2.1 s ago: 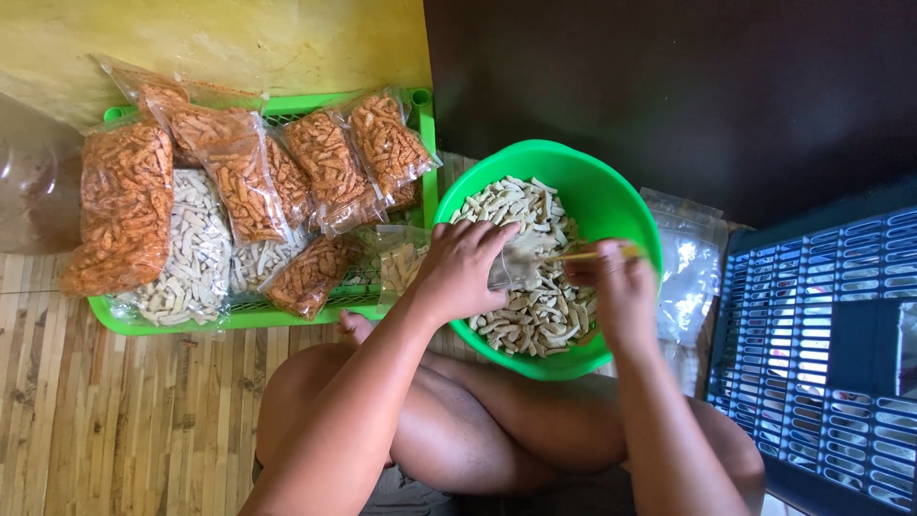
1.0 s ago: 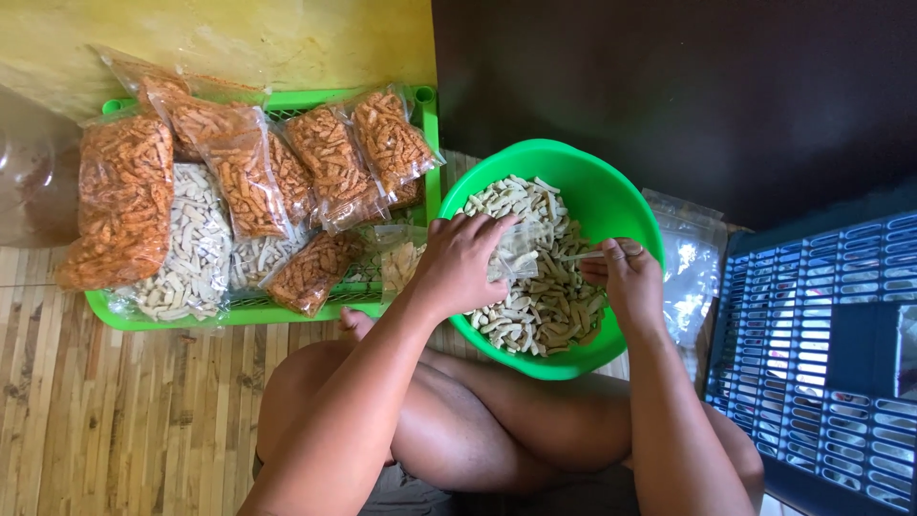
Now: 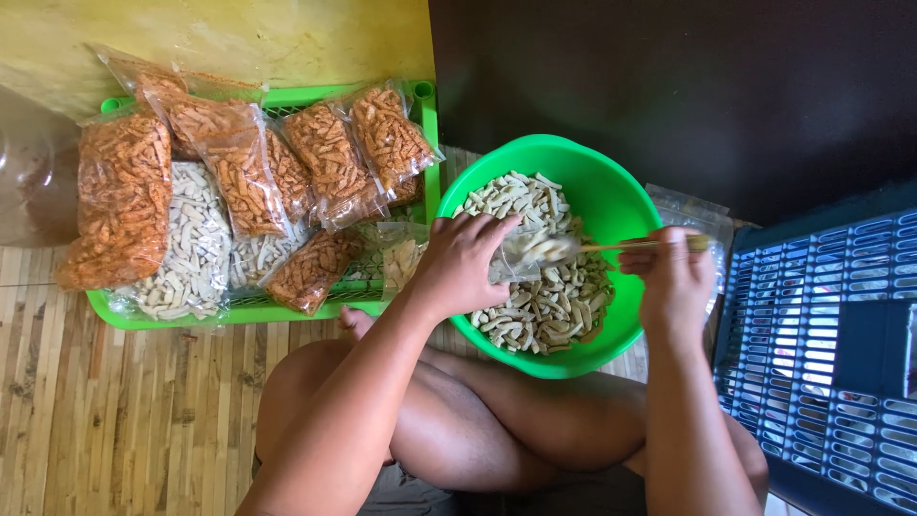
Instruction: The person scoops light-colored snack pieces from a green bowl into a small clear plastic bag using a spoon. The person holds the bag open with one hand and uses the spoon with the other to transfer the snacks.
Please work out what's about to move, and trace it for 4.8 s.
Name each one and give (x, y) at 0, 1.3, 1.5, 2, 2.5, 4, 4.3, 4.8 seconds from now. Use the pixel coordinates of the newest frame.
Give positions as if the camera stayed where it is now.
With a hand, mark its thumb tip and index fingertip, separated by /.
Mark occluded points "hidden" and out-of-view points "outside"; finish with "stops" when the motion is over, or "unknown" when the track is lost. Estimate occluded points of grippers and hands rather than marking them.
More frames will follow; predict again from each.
metal spoon: (613, 247) (582, 256) (585, 251) (638, 242) (604, 257) (633, 244) (538, 273) (628, 242)
right hand: (675, 231)/(660, 235) (624, 237)/(608, 247) (630, 237)/(613, 243) (696, 228)/(677, 236) (646, 250)/(623, 251) (698, 231)/(677, 237) (564, 263)/(554, 270) (650, 245)/(645, 241)

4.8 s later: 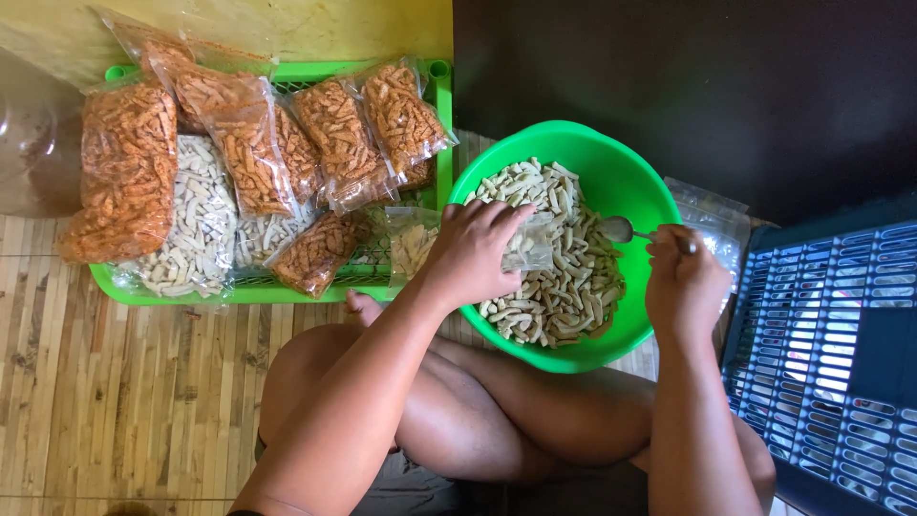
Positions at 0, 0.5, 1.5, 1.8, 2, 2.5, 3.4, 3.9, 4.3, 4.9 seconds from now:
metal spoon: (645, 235) (607, 249) (617, 241) (626, 246) (646, 233) (608, 242) (593, 249) (646, 231) (570, 258) (633, 237)
right hand: (668, 239)/(663, 235) (637, 233)/(623, 241) (673, 231)/(658, 232) (680, 242)/(662, 238) (676, 239)/(672, 232) (641, 233)/(627, 236) (639, 231)/(624, 236) (699, 225)/(682, 229) (615, 243)/(600, 251) (655, 242)/(650, 238)

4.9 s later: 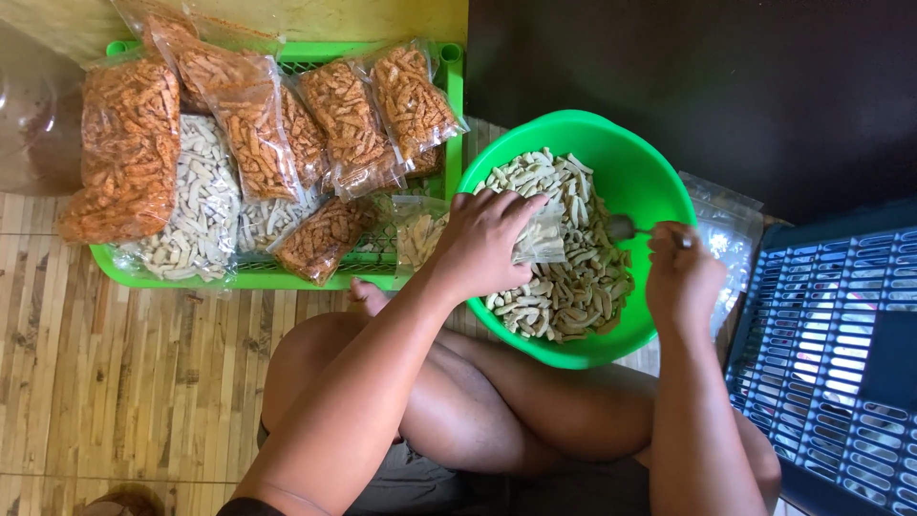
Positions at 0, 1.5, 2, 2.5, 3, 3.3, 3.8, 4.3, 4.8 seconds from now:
metal spoon: (645, 232) (669, 229) (630, 246) (615, 238) (602, 244) (651, 228) (631, 242) (618, 239) (604, 241)
right hand: (668, 237)/(663, 233) (731, 221)/(708, 224) (655, 241)/(647, 244) (649, 227)/(634, 232) (656, 228)/(638, 235) (707, 224)/(686, 228) (676, 240)/(650, 240) (646, 229)/(633, 234) (656, 227)/(637, 233)

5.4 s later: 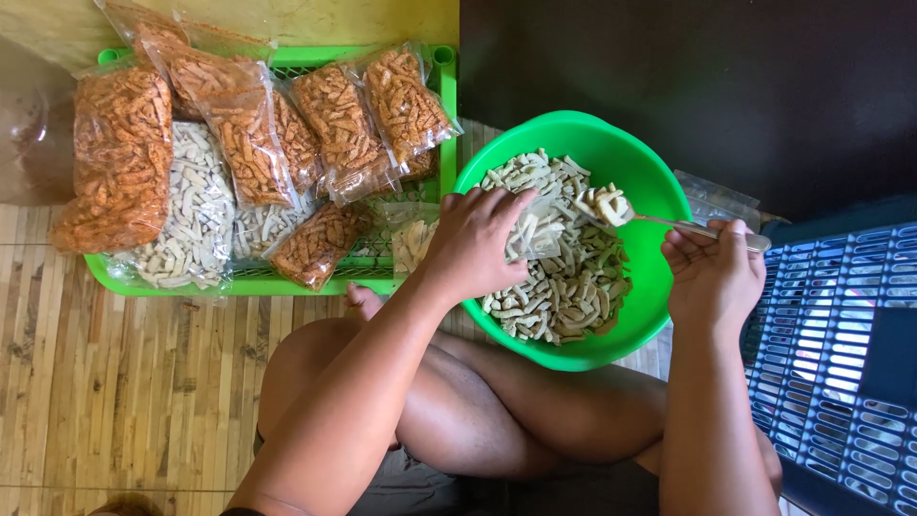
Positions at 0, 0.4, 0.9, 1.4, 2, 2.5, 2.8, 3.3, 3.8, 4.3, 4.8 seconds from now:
metal spoon: (673, 225) (657, 223) (607, 245) (623, 242) (577, 246) (638, 230) (609, 243) (608, 247) (612, 246) (637, 235) (617, 241)
right hand: (735, 221)/(710, 226) (714, 226)/(694, 222) (634, 228)/(616, 237) (678, 224)/(658, 233) (621, 237)/(602, 245) (664, 230)/(660, 227) (642, 228)/(626, 235) (639, 229)/(622, 236) (661, 224)/(645, 235) (697, 223)/(678, 227) (632, 233)/(625, 239)

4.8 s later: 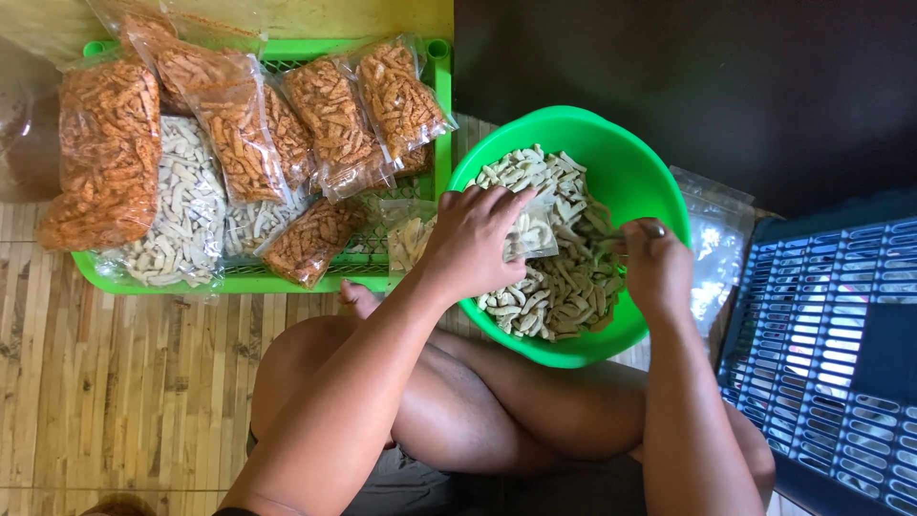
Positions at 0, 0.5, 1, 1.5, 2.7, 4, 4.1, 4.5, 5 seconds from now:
metal spoon: (613, 236) (598, 245) (666, 229) (602, 244) (584, 246) (661, 227) (635, 230) (620, 216) (638, 241)
right hand: (628, 228)/(622, 234) (637, 223)/(619, 234) (731, 215)/(708, 218) (620, 244)/(619, 241) (609, 229)/(596, 235) (690, 227)/(680, 224) (653, 243)/(649, 235) (626, 231)/(631, 214) (669, 229)/(738, 191)

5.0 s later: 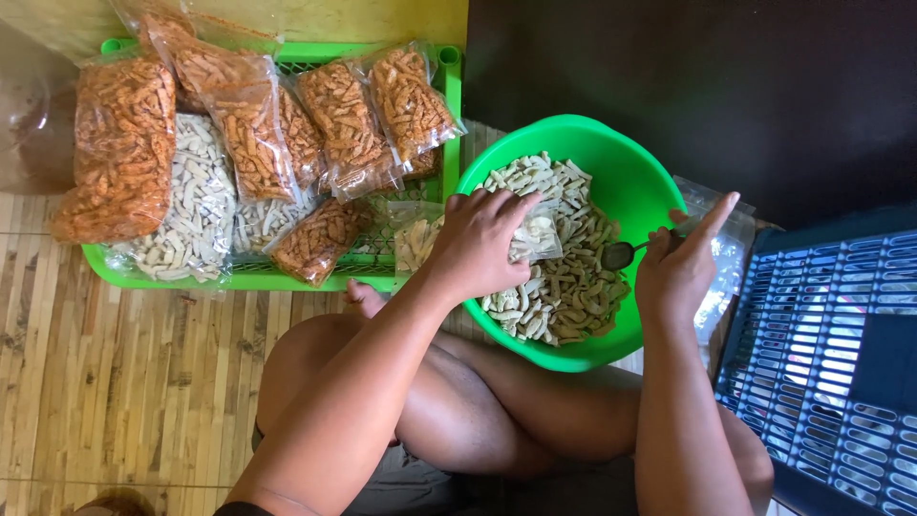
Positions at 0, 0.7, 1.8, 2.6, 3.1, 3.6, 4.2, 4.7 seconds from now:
metal spoon: (640, 247) (627, 249) (569, 254) (613, 248) (596, 253) (633, 244) (643, 237) (664, 235)
left hand: (514, 263)/(540, 194) (513, 262)/(537, 191) (514, 271)/(546, 211) (511, 263)/(539, 197) (513, 262)/(540, 190) (511, 260)/(535, 190) (514, 266)/(543, 199) (513, 265)/(542, 199)
right hand: (672, 236)/(740, 200) (634, 250)/(624, 244) (569, 253)/(562, 258) (612, 249)/(606, 246) (595, 252)/(597, 244) (642, 241)/(648, 232) (646, 234)/(656, 228) (680, 235)/(667, 234)

